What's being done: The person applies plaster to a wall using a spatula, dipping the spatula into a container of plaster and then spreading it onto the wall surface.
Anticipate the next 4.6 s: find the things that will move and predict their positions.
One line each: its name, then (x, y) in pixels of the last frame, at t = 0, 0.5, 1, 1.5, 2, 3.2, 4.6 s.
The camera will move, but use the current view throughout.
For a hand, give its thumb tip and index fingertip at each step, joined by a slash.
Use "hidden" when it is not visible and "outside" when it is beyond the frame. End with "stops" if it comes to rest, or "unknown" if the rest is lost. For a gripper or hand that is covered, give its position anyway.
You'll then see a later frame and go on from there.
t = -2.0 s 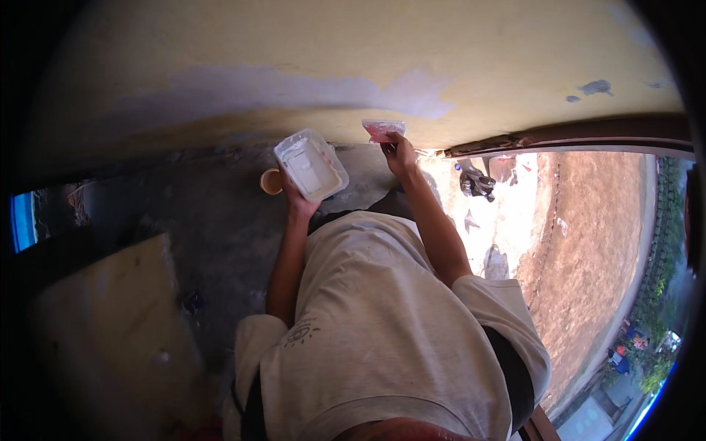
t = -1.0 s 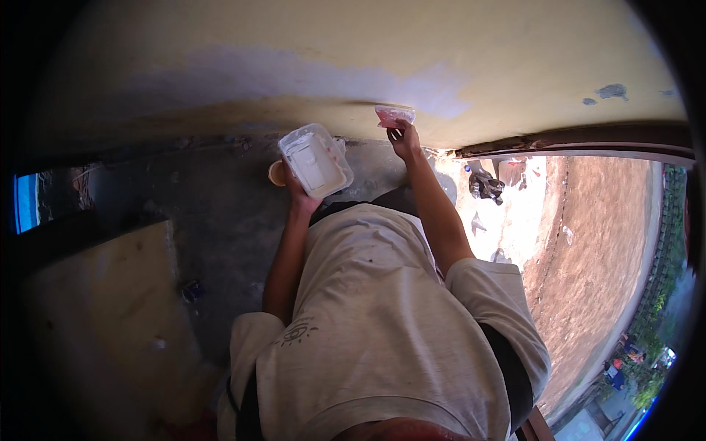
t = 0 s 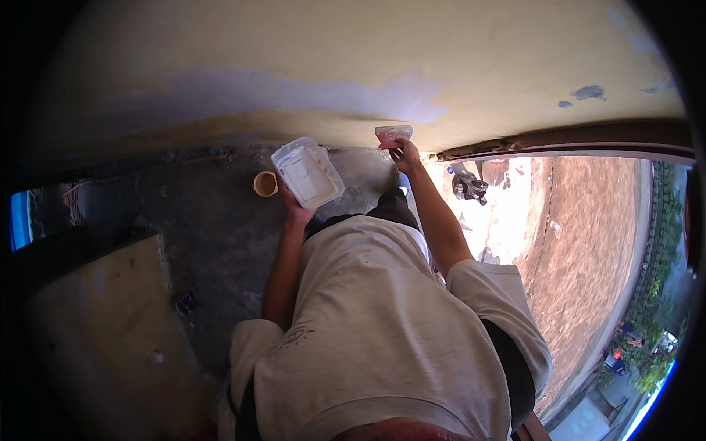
red plaster spatula: (393, 136) (404, 118) (360, 129) (403, 95) (373, 130) (362, 119) (382, 119)
right hand: (399, 138)/(396, 137) (416, 122)/(414, 118) (367, 136)/(363, 134) (422, 108)/(413, 101) (376, 132)/(374, 129) (369, 121)/(365, 119) (392, 123)/(387, 121)

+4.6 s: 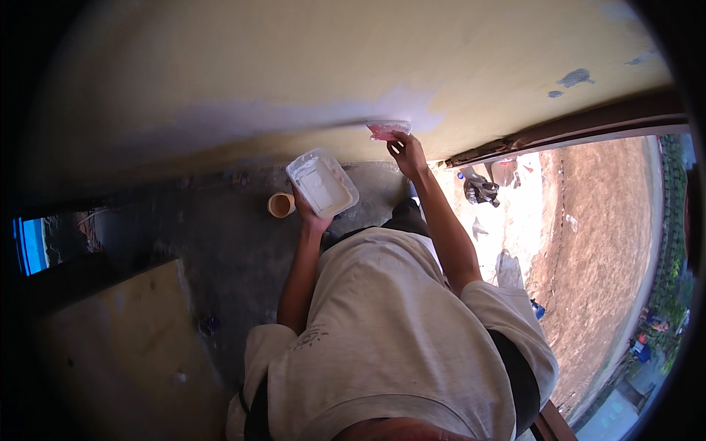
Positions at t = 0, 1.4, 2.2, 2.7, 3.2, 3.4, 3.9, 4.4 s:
red plaster spatula: (388, 130) (492, 124) (422, 121) (427, 149) (433, 119) (437, 137) (347, 174) (323, 189)
left hand: (296, 178)/(319, 164) (295, 171)/(324, 157) (292, 173)/(319, 159) (297, 170)/(323, 156) (293, 168)/(323, 155) (299, 166)/(334, 156) (286, 175)/(326, 159) (284, 180)/(324, 163)
right hand: (398, 133)/(393, 131) (509, 140)/(502, 138) (442, 122)/(438, 124) (440, 153)/(436, 155) (458, 121)/(447, 122) (461, 153)/(453, 138) (358, 165)/(365, 170) (325, 172)/(336, 175)

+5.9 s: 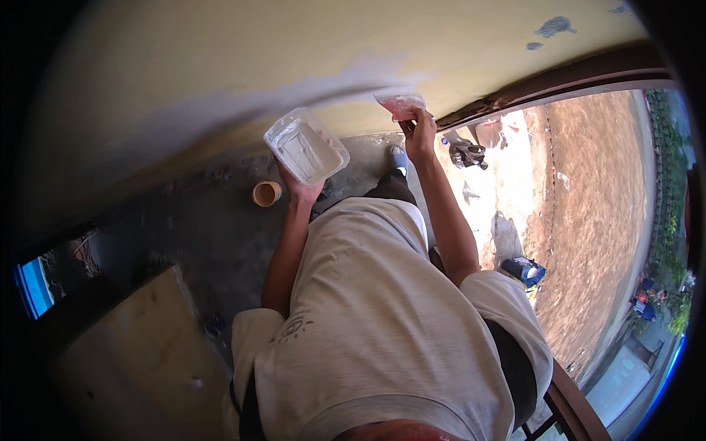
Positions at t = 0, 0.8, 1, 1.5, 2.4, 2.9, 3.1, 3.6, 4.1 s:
clear plastic plaster container: (306, 147) (316, 144) (315, 146) (317, 143) (318, 143) (321, 143) (321, 143) (322, 148) (320, 149)
red plaster spatula: (402, 105) (406, 89) (426, 69) (392, 100) (424, 83) (415, 92) (419, 66) (408, 100) (434, 58)
left hand: (277, 146)/(303, 128) (286, 141)/(311, 125) (285, 144)/(311, 126) (289, 141)/(313, 125) stops
right hand: (415, 108)/(410, 105) (418, 92)/(413, 90) (442, 73)/(435, 69) (404, 102)/(402, 101) (437, 83)/(431, 81) (434, 91)/(426, 90) (436, 65)/(427, 64) (426, 100)/(414, 99) (456, 68)/(447, 65)

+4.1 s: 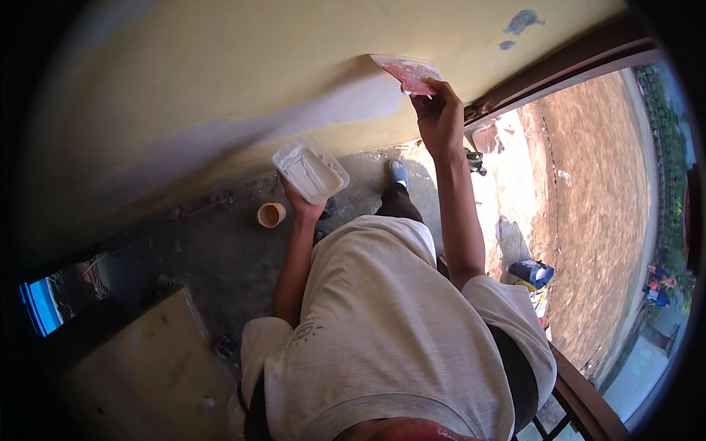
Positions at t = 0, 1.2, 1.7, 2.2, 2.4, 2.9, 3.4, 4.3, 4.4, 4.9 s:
clear plastic plaster container: (310, 174) (314, 166) (314, 168) (315, 166) (315, 168) (320, 175) (311, 179) (290, 179) (285, 189) (286, 209)
red plaster spatula: (409, 75) (389, 127) (411, 80) (405, 120) (420, 96) (371, 141) (313, 175) (283, 178) (279, 182) (308, 198)
left hand: (281, 168)/(303, 152) (284, 163)/(306, 147) (285, 165)/(306, 149) (286, 163)/(308, 148) (288, 163)/(308, 149) (288, 164)/(315, 149) (273, 178)/(308, 154) (253, 177)/(288, 155) (249, 188)/(283, 164) (251, 209)/(280, 186)
right hand: (433, 82)/(424, 80) (405, 127)/(395, 127) (434, 84)/(427, 81) (420, 120)/(414, 120) (436, 92)/(430, 93) (394, 135)/(397, 131) (315, 160)/(323, 158) (287, 168)/(293, 161) (284, 176)/(288, 167) (314, 188)/(301, 188)

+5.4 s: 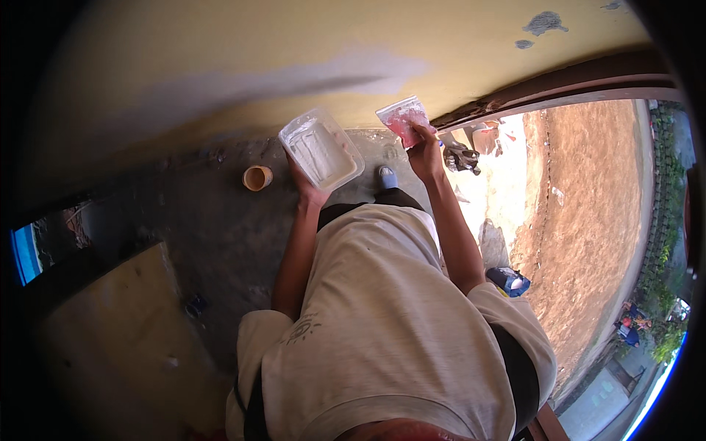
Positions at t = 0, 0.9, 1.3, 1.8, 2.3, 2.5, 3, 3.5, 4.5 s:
clear plastic plaster container: (321, 150) (335, 149) (335, 142) (330, 145) (336, 144) (329, 154) (338, 151) (331, 151) (327, 151)
red plaster spatula: (404, 120) (432, 87) (417, 114) (430, 91) (424, 117) (416, 114) (430, 92) (414, 118) (435, 104)
left hand: (293, 145)/(317, 128) (306, 147)/(327, 129) (308, 138)/(329, 122) (303, 142)/(322, 125) (306, 144)/(328, 127) (300, 151)/(322, 134) (304, 148)/(329, 131) (298, 151)/(320, 133) (295, 148)/(319, 131)
right hand: (416, 124)/(410, 117) (436, 87)/(433, 84) (423, 117)/(421, 115) (435, 92)/(430, 89) (427, 119)/(424, 118) (419, 114)/(417, 115) (435, 95)/(431, 92) (418, 121)/(414, 119) (442, 110)/(439, 107)

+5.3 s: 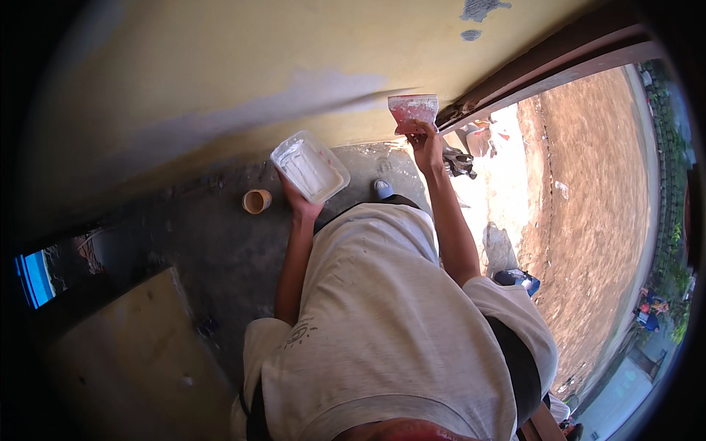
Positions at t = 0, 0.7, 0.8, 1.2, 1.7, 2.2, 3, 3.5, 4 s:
clear plastic plaster container: (310, 168) (323, 158) (323, 158) (335, 157) (347, 156) (346, 152) (330, 154) (322, 160) (322, 159)
red plaster spatula: (413, 114) (338, 168) (341, 165) (365, 133) (363, 151) (377, 148) (397, 123) (412, 89) (397, 117)
left hand: (278, 167)/(302, 147) (296, 149)/(327, 135) (298, 147)/(328, 133) (296, 143)/(333, 130) (310, 140)/(349, 130) (316, 141)/(347, 130) (305, 149)/(328, 136) (300, 154)/(320, 141) (293, 152)/(318, 139)
right hand: (421, 121)/(416, 120) (365, 178)/(348, 170) (367, 176)/(350, 171) (378, 145)/(382, 143) (368, 141)/(376, 143) (391, 139)/(384, 138) (404, 128)/(403, 126) (425, 94)/(419, 90) (403, 118)/(398, 116)

